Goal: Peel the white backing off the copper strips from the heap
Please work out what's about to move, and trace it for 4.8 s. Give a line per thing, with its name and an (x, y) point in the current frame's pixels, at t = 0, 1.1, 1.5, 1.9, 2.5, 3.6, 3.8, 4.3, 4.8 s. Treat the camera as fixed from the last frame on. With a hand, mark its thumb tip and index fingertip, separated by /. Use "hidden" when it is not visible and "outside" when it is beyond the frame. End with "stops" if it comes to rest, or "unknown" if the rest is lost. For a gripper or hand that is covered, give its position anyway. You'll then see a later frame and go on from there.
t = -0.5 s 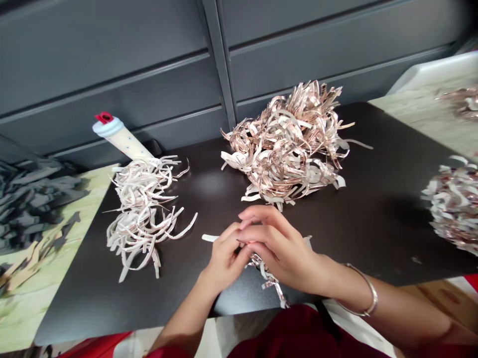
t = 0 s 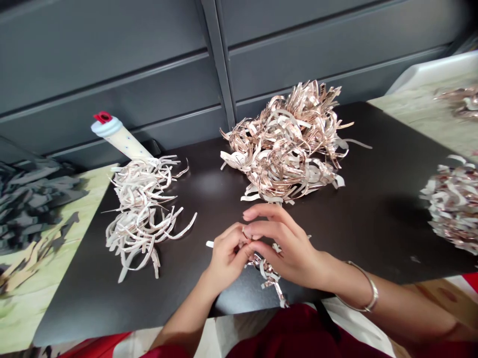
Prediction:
left hand: (256, 243)/(250, 254) (249, 246)/(255, 251) (257, 249)/(251, 262) (250, 247)/(254, 254) (251, 246)/(253, 255) (249, 249)/(252, 252) (247, 248)/(252, 251) (245, 247)/(254, 250) (251, 245)/(254, 253)
right hand: (256, 241)/(244, 235) (255, 251)/(230, 247) (258, 242)/(246, 237) (250, 255)/(235, 245) (252, 249)/(239, 244) (245, 261)/(235, 248) (241, 259)/(233, 238) (231, 259)/(219, 228) (234, 266)/(217, 235)

